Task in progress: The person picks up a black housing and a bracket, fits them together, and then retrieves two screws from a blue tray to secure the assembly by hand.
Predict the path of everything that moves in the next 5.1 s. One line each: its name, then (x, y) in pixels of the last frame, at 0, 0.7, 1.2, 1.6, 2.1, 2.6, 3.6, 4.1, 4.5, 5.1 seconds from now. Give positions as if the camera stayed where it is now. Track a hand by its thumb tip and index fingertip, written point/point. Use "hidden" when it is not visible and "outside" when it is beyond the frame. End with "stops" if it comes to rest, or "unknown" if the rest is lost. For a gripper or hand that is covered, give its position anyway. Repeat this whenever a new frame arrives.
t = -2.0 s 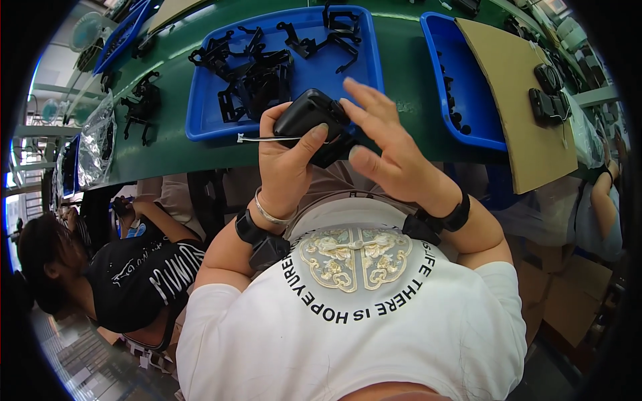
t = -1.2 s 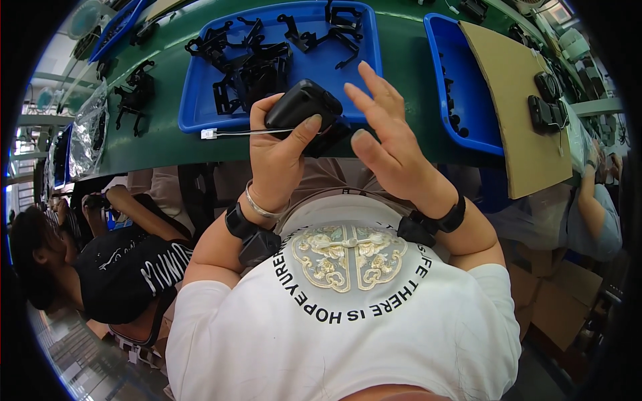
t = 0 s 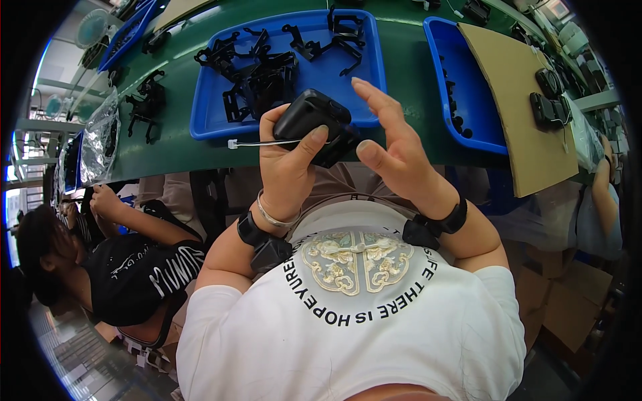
black housing with bracket and white cable: (313, 123) (298, 120) (329, 126) (337, 165) (326, 212) (335, 158) (337, 146) (334, 146) (332, 143) (333, 140)
left hand: (323, 132)/(297, 108) (316, 129)/(279, 108) (331, 147)/(313, 106) (340, 198)/(330, 147) (305, 217)/(336, 169) (320, 167)/(333, 126) (355, 173)/(335, 124) (351, 167)/(331, 122) stops
right hand: (363, 149)/(363, 83) (335, 189)/(333, 105) (351, 150)/(351, 104) (352, 174)/(352, 135) (440, 54)/(440, 49) (463, 56)/(464, 55) (367, 154)/(382, 151) (376, 156)/(382, 145) (370, 157)/(376, 149) (373, 137)/(371, 146)

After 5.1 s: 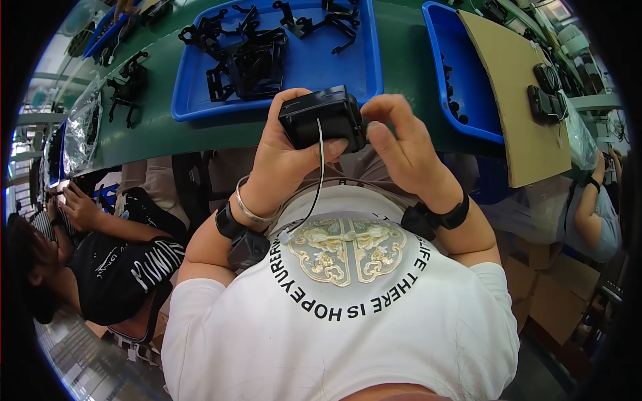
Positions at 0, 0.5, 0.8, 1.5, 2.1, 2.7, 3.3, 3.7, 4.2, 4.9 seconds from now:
black housing with bracket and white cable: (322, 120) (309, 110) (312, 111) (292, 99) (285, 99) (290, 94) (289, 97) (306, 102) (335, 106) (345, 92)
black thumb screw: (365, 120) (356, 101) (352, 98) hidden hidden hidden hidden hidden hidden hidden
left hand: (344, 148)/(317, 97) (325, 129)/(305, 89) (327, 131)/(310, 97) (307, 114)/(281, 94) (308, 110)/(282, 93) (311, 110)/(282, 94) (313, 109)/(284, 95) (316, 116)/(290, 92) (291, 88)/(320, 73) (310, 86)/(329, 64)
right hand: (366, 117)/(363, 128) (362, 109)/(352, 100) (352, 116)/(348, 88) (344, 155)/(327, 95) unknown

